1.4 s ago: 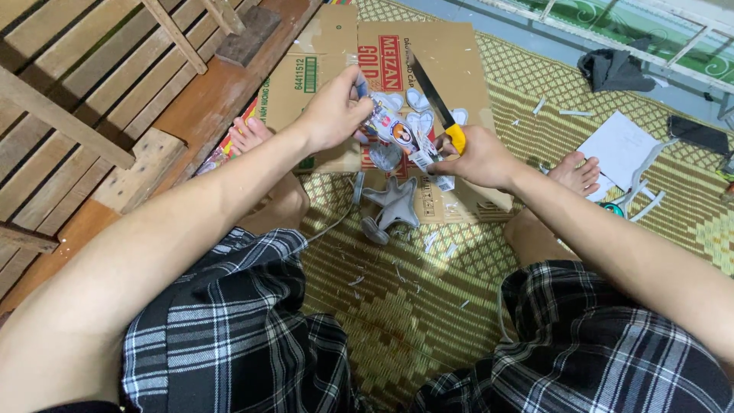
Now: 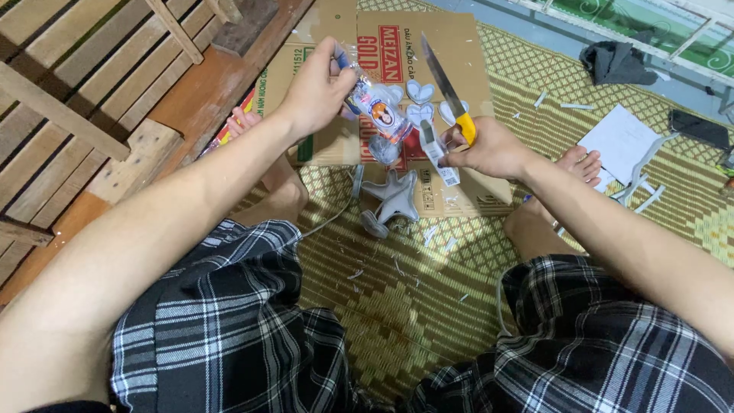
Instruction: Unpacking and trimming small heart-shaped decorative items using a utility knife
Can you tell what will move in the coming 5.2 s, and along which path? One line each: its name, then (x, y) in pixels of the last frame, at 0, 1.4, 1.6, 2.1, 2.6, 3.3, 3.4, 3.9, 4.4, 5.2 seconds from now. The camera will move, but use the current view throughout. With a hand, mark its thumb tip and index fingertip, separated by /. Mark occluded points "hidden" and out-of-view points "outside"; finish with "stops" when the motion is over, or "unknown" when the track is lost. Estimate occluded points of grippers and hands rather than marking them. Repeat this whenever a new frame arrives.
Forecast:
yellow-handled knife: (456, 108) (483, 86) (482, 87) (478, 86) (461, 91) (465, 87) (474, 86) (482, 82) (475, 85) (487, 81)
small white printed glue box: (438, 154) (542, 144) stops
clear printed plastic wrapper: (378, 111) (397, 159) (404, 160) (403, 161) (405, 167) (411, 160) (409, 153) (409, 150) (412, 153) (419, 144)
small white glue bottle: (380, 112) (398, 154) (405, 152) (404, 153) (406, 159) (412, 150) (411, 145) (413, 145) (415, 148) (422, 139)
left hand: (351, 73)/(346, 69) (405, 126)/(413, 119) (413, 129)/(417, 120) (409, 128)/(414, 122) (407, 126)/(412, 128) (407, 117)/(411, 115) (406, 116)/(408, 110) (411, 121)/(416, 114) (411, 123)/(403, 125) (411, 110)/(412, 119)
right hand: (448, 166)/(472, 153) (427, 130)/(467, 128) (425, 131)/(466, 126) (423, 132)/(461, 128) (421, 136)/(450, 130) (423, 124)/(448, 123) (430, 118)/(455, 115) (424, 119)/(462, 117) (426, 129)/(456, 120) (428, 117)/(465, 112)

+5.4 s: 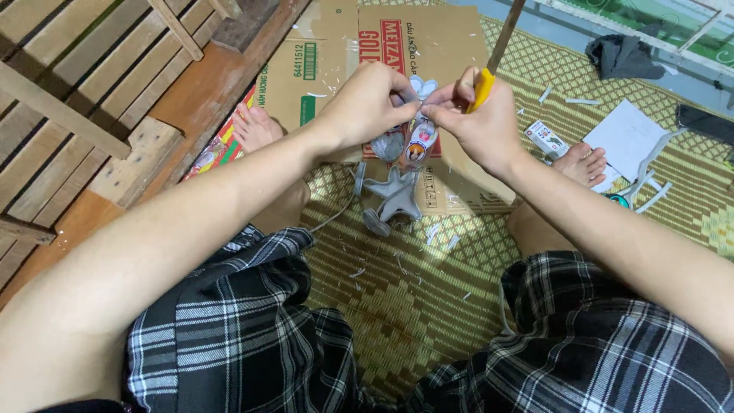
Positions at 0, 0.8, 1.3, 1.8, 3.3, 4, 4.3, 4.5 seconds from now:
yellow-handled knife: (491, 67) (485, 66) (462, 78) (464, 101) (442, 82) (423, 99) stops
clear printed plastic wrapper: (419, 140) (416, 146) (416, 160) (414, 143) (388, 112) (384, 124) stops
small white glue bottle: (422, 135) (420, 141) (419, 154) (417, 137) (390, 114) (386, 122) stops
left hand: (411, 107)/(413, 105) (410, 109)/(412, 104) (410, 137)/(400, 129) (422, 105)/(413, 117) (397, 93)/(395, 85) stops
right hand: (432, 113)/(469, 105) (433, 115)/(468, 105) (429, 129)/(458, 115) (428, 121)/(441, 111) (444, 89)/(439, 122) (430, 109)/(428, 141) stops

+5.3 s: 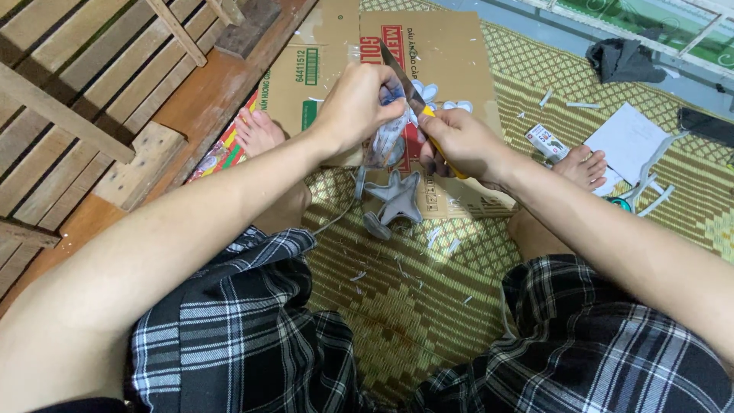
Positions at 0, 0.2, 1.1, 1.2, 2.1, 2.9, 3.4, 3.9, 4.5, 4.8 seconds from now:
yellow-handled knife: (421, 107) (420, 108) (418, 114) (417, 114) (452, 87) (464, 80) (473, 68) (486, 64) (493, 54) (481, 70)
clear printed plastic wrapper: (387, 138) (386, 138) (389, 144) (388, 144) (388, 144) (410, 152) (429, 155) (420, 148) (441, 145) (442, 152)
small white glue bottle: (388, 135) (387, 136) (390, 139) (389, 140) (390, 141) (411, 146) (426, 145) (419, 143) (439, 138) (439, 144)
left hand: (398, 106)/(396, 97) (397, 105)/(394, 100) (397, 109)/(392, 106) (396, 107)/(390, 103) (397, 117)/(401, 108) (411, 122)/(416, 120) (422, 108)/(431, 114) (414, 103)/(419, 107) (428, 99)/(434, 103) (426, 105)/(437, 111)
right hand: (426, 119)/(424, 144) (423, 123)/(424, 148) (413, 132)/(421, 158) (412, 134)/(420, 160) (427, 116)/(435, 117) (430, 121)/(448, 109) (437, 109)/(458, 97) (433, 110)/(463, 94) (447, 101)/(472, 85) (440, 103)/(468, 94)

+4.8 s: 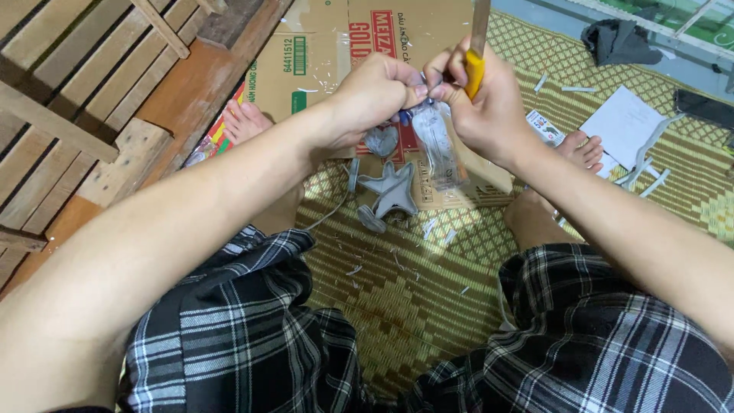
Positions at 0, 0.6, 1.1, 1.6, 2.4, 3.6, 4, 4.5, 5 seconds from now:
yellow-handled knife: (476, 53) (507, 32) (433, 70) (423, 97) (404, 100) (410, 95) (422, 74) (478, 76) (476, 61)
clear printed plastic wrapper: (437, 140) (423, 113) (357, 75) (355, 81) (352, 94) (368, 98) (375, 79) (380, 74) (414, 123)
small white glue bottle: (434, 132) (422, 113) (357, 71) (354, 77) (352, 90) (365, 94) (371, 75) (377, 69) (414, 125)
left hand: (420, 91)/(431, 98) (417, 88)/(424, 77) (347, 34)/(348, 27) (348, 44)/(355, 34) (337, 56)/(345, 58) (344, 68)/(348, 66) (348, 52)/(349, 47) (353, 37)/(354, 25) (425, 99)/(428, 81)
right hand: (433, 89)/(462, 78) (451, 60)/(481, 67) (450, 78)/(446, 117) (436, 98)/(437, 136) (414, 109)/(431, 145) (414, 105)/(436, 121) (421, 81)/(442, 97) (453, 85)/(465, 112) (420, 110)/(464, 101)

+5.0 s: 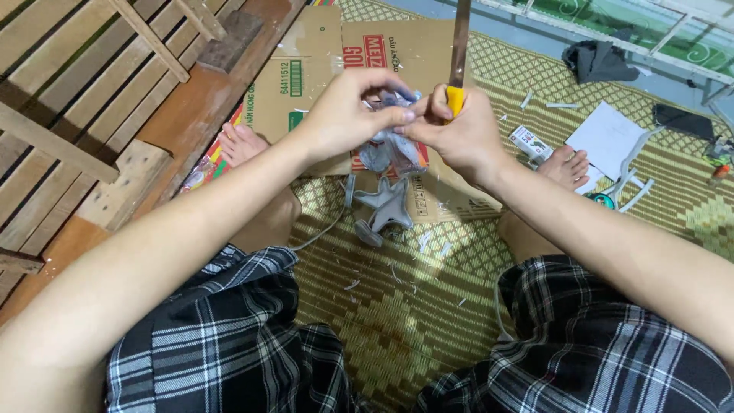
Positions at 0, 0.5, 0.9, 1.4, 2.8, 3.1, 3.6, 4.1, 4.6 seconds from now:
yellow-handled knife: (456, 83) (463, 78) (474, 76) (471, 76) (470, 72) (474, 69) (483, 65) (458, 78) (443, 92)
clear printed plastic wrapper: (401, 140) (410, 130) (401, 122) (402, 141) (396, 138) (406, 137) (411, 131) (417, 115) (406, 138)
small white glue bottle: (401, 142) (407, 129) (400, 120) (402, 139) (396, 138) (406, 137) (411, 131) (408, 135) (406, 138)
left hand: (410, 118)/(413, 102) (394, 80)/(383, 90) (400, 79)/(398, 77) (418, 102)/(411, 101) (409, 106)/(404, 104) (404, 107)/(406, 105) (405, 99)/(401, 97) (407, 126)/(410, 110) (399, 131)/(402, 120)
right hand: (407, 128)/(447, 119) (406, 115)/(451, 116) (418, 107)/(462, 115) (423, 115)/(457, 114) (418, 112)/(463, 110) (428, 109)/(465, 109) (439, 103)/(465, 104) (425, 117)/(445, 115) (420, 136)/(438, 127)

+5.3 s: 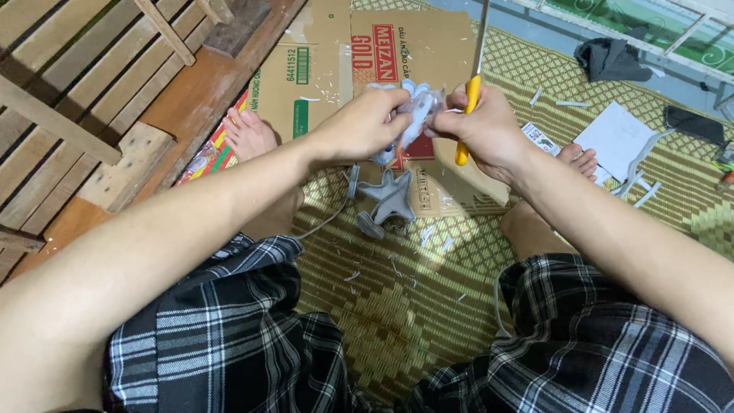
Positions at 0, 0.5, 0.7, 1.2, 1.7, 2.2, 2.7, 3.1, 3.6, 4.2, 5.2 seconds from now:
yellow-handled knife: (476, 78) (460, 93) (454, 98) (465, 93) (466, 89) (476, 89) (482, 82) (460, 91) (493, 91) (510, 96) (482, 83)
clear printed plastic wrapper: (417, 117) (416, 129) (415, 138) (418, 136) (418, 130) (425, 126) (422, 110) (422, 90) (455, 94) hidden hidden
small white glue bottle: (416, 122) (414, 132) (413, 141) (417, 138) (418, 132) (427, 129) (418, 112) (420, 92) (408, 113) (414, 134) (424, 118)
left hand: (404, 118)/(403, 132) (388, 133)/(380, 122) (397, 138)/(400, 119) (393, 138)/(411, 115) (387, 129)/(400, 121) (392, 103)/(402, 104) (404, 139)/(400, 135) (405, 124)/(404, 130) (390, 139)/(381, 144) (391, 154)/(381, 158) (395, 130)/(404, 126)
right hand: (429, 124)/(462, 107) (436, 144)/(451, 132) (425, 148)/(452, 132) (428, 135)/(457, 128) (429, 127)/(458, 120) (439, 124)/(468, 117) (436, 108)/(466, 110) (419, 135)/(449, 127) (445, 125)/(482, 116) (482, 95)/(483, 101) (434, 126)/(475, 115)

